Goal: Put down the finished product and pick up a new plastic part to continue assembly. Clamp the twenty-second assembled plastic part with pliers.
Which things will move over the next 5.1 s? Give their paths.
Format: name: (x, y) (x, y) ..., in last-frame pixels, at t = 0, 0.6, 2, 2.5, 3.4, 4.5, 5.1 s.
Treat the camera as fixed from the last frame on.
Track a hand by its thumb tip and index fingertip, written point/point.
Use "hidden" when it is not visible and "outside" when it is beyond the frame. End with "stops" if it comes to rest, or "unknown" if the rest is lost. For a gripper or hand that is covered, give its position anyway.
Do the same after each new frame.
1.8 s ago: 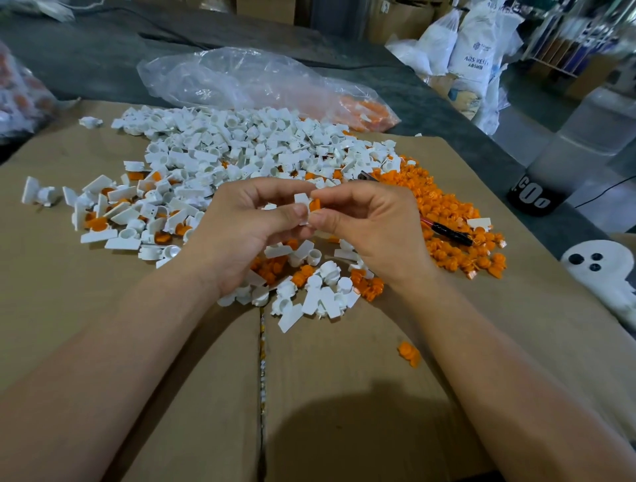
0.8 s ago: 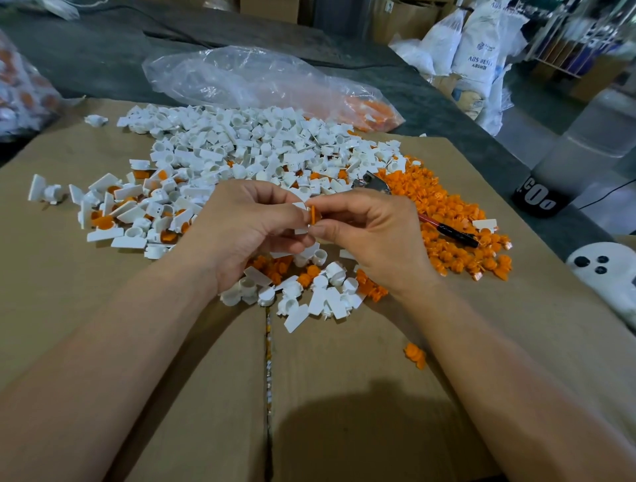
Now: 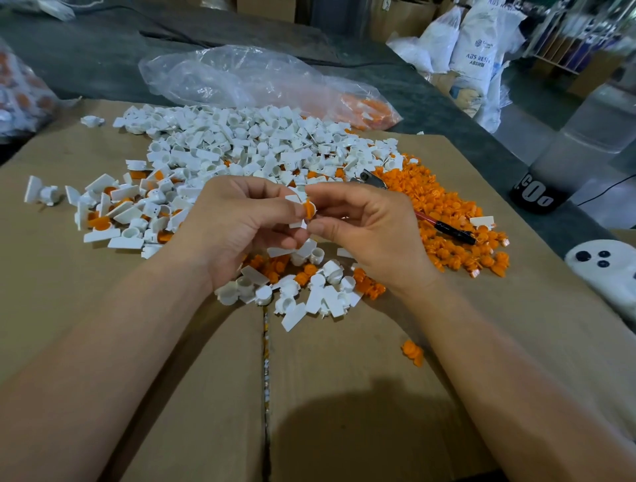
pliers with red and black handles: (425, 218) (425, 218) (425, 218) (389, 216) (342, 194) (322, 211) (319, 209)
white plastic part: (299, 207) (298, 209) (295, 206) (294, 204) (262, 169) (254, 176) (256, 172)
orange plastic cap: (309, 210) (309, 211) (305, 209) (305, 207) (275, 165) (266, 175) (268, 171)
left hand: (307, 221)/(301, 212) (309, 221)/(302, 214) (305, 218)/(297, 208) (305, 217)/(298, 207) (274, 169)/(266, 168) (266, 183)/(262, 178) (266, 179)/(259, 176)
right hand: (307, 223)/(306, 175) (306, 226)/(304, 184) (367, 194)/(386, 167) (384, 237)/(402, 209) (346, 218)/(337, 169) (315, 230)/(319, 224) (318, 227)/(320, 218)

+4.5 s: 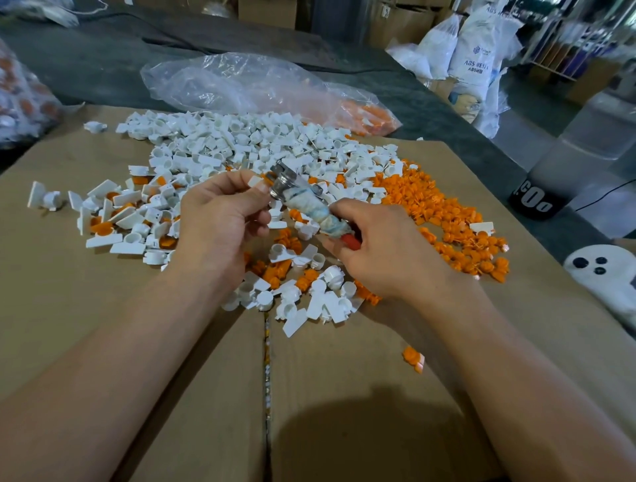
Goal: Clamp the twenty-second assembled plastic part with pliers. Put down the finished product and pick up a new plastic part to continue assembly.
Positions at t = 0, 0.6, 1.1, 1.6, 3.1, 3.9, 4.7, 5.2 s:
pliers with red and black handles: (324, 218) (321, 216) (388, 194) (404, 207) (425, 215) stops
left hand: (268, 189)/(264, 184) (267, 184)/(261, 182) (207, 174)/(223, 157) (175, 186)/(182, 167) (312, 229)/(321, 195) (315, 232)/(312, 204) (323, 238)/(312, 203) (323, 244)/(319, 215)
right hand: (316, 236)/(320, 229) (320, 233)/(321, 223) (366, 210)/(391, 175) (380, 222)/(412, 188) (324, 218)/(325, 216) (338, 207)/(314, 193) (317, 213)/(321, 215) (319, 225)/(322, 233)

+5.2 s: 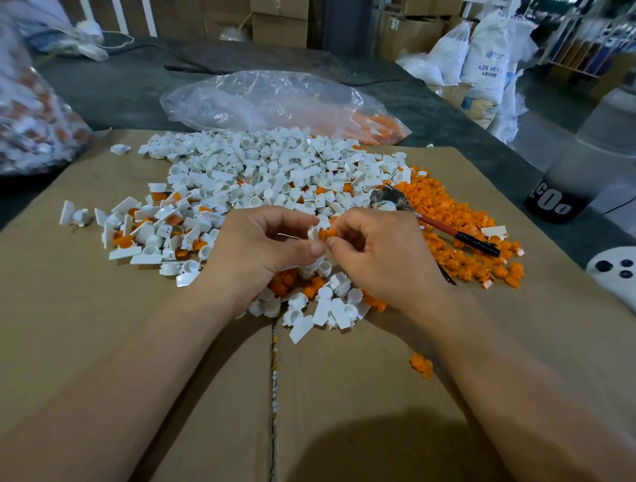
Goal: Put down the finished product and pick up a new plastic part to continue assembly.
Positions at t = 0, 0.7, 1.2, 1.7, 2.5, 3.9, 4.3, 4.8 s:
white plastic part: (316, 234) (311, 231) (303, 222) (302, 224) (303, 230) stops
orange plastic cap: (327, 234) (323, 232) (314, 227) stops
left hand: (326, 252)/(323, 224) (320, 245)/(323, 214) (312, 235)/(322, 219) (319, 238)/(314, 230) (311, 239)/(307, 234) (311, 245)/(310, 241) (314, 242)/(307, 235) (320, 245)/(315, 237)
right hand: (325, 233)/(327, 241) (314, 232)/(320, 241) (304, 236)/(306, 210) (307, 238)/(304, 211) (310, 243)/(306, 224) (311, 245)/(304, 212) (304, 250)/(304, 217) (309, 241)/(304, 212)

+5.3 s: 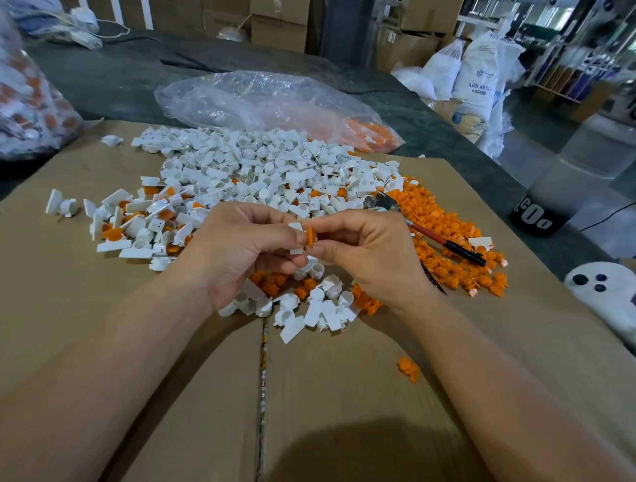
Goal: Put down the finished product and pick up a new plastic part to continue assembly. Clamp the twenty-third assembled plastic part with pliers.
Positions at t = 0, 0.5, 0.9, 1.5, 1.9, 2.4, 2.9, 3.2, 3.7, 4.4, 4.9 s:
pliers with red and black handles: (417, 230) (417, 230) (401, 236) (417, 183) (340, 216) (333, 220) (327, 226) (323, 226) (323, 225) (401, 213) (399, 227)
white plastic part: (298, 234) (288, 223) (279, 211) (272, 202) (265, 189) (263, 188) (261, 194) (257, 196) (260, 195) hidden hidden
orange plastic cap: (310, 236) (300, 225) (289, 211) (284, 201) (277, 187) (275, 185) (273, 191) (269, 193) (270, 192) hidden hidden
left hand: (308, 248)/(305, 239) (301, 232)/(294, 226) (291, 218)/(282, 215) (285, 205)/(278, 204) (277, 192)/(274, 192) (277, 191)/(273, 192) (273, 198)/(269, 198) (270, 201)/(267, 200) (269, 200)/(267, 199) (175, 179)/(187, 174) (177, 201)/(188, 173)
right hand: (307, 249)/(300, 219) (337, 223)/(340, 196) (381, 262)/(415, 240) (410, 196)/(420, 205) (332, 231)/(341, 199) (324, 241)/(332, 226) (316, 248)/(329, 248) (314, 248)/(328, 248) (314, 247)/(341, 253) (375, 228)/(409, 202) (370, 242)/(405, 222)

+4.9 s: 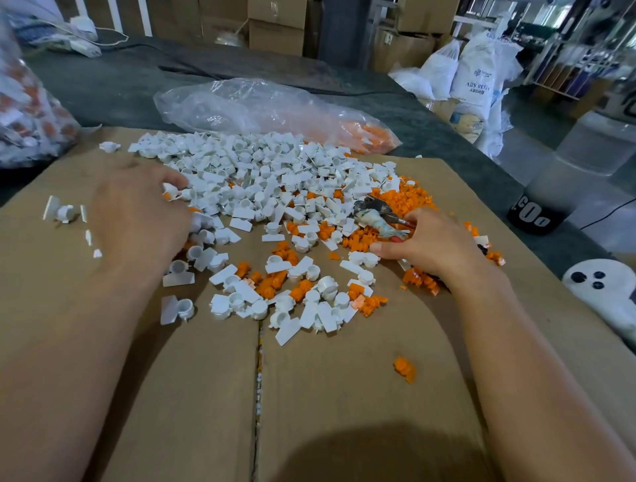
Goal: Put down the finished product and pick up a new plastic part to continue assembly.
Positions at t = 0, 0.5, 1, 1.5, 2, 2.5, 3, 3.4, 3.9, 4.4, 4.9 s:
pliers with red and black handles: (393, 227) (387, 233) (419, 246) stops
white plastic part: hidden hidden hidden (298, 224) (300, 222) (307, 231) (310, 234) (304, 223) (300, 221) (297, 226) (294, 226)
orange plastic cap: hidden hidden hidden hidden hidden (332, 224) (322, 232) (316, 225) (314, 224) (310, 232) (305, 230)
left hand: (173, 205)/(183, 177) (267, 229)/(288, 208) (266, 198)/(279, 182) (292, 231)/(309, 210) (303, 237)/(311, 210) (310, 250)/(315, 219) (317, 253)/(320, 221) (305, 236)/(319, 219) (314, 236)/(315, 218) (310, 235)/(305, 232) (300, 236)/(299, 229)
right hand: (366, 242)/(401, 222) (360, 237)/(395, 221) (362, 207)/(366, 208) (346, 241)/(345, 234) (368, 222)/(352, 211) (332, 224)/(326, 211) (320, 235)/(327, 218) (309, 233)/(308, 205) (303, 237)/(306, 215) (295, 246)/(303, 219) (297, 242)/(288, 212)

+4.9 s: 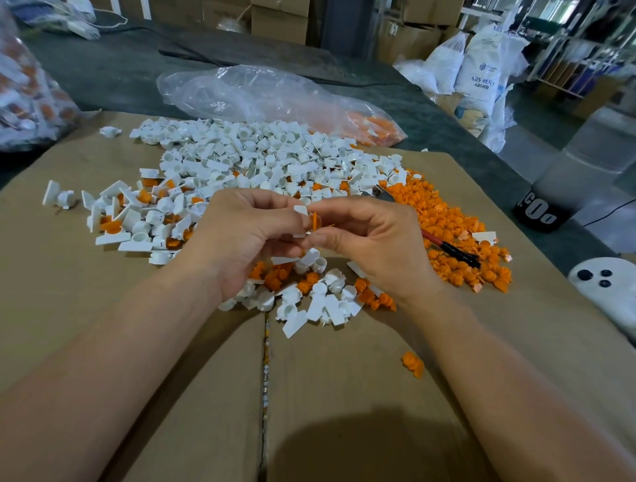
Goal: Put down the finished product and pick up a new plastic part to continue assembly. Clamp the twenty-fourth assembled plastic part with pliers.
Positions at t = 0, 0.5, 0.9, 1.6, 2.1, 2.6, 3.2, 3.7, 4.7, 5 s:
pliers with red and black handles: (431, 238) (431, 238) (431, 238) (431, 238) (431, 238) (431, 238) (431, 238) (398, 233) (419, 183) (365, 192)
white plastic part: (303, 217) (305, 215) (302, 215) (304, 213) (305, 216) (307, 219) (302, 216) (296, 211) (285, 194) (279, 183)
orange plastic cap: (315, 221) (318, 219) (314, 216) (317, 216) (319, 221) (319, 225) (313, 218) (308, 212) (298, 193) (292, 181)
left hand: (309, 227)/(309, 220) (317, 225)/(311, 216) (311, 227)/(314, 226) (315, 224)/(312, 216) (318, 226)/(316, 217) (317, 230)/(318, 226) (310, 226)/(307, 223) (306, 221)/(301, 215) (298, 199)/(292, 192) (291, 186)/(287, 182)
right hand: (307, 233)/(299, 202) (314, 236)/(318, 188) (316, 232)/(308, 201) (318, 226)/(319, 211) (313, 234)/(316, 189) (316, 232)/(321, 191) (325, 226)/(328, 192) (384, 256)/(415, 228) (419, 198)/(421, 202) (365, 216)/(364, 197)

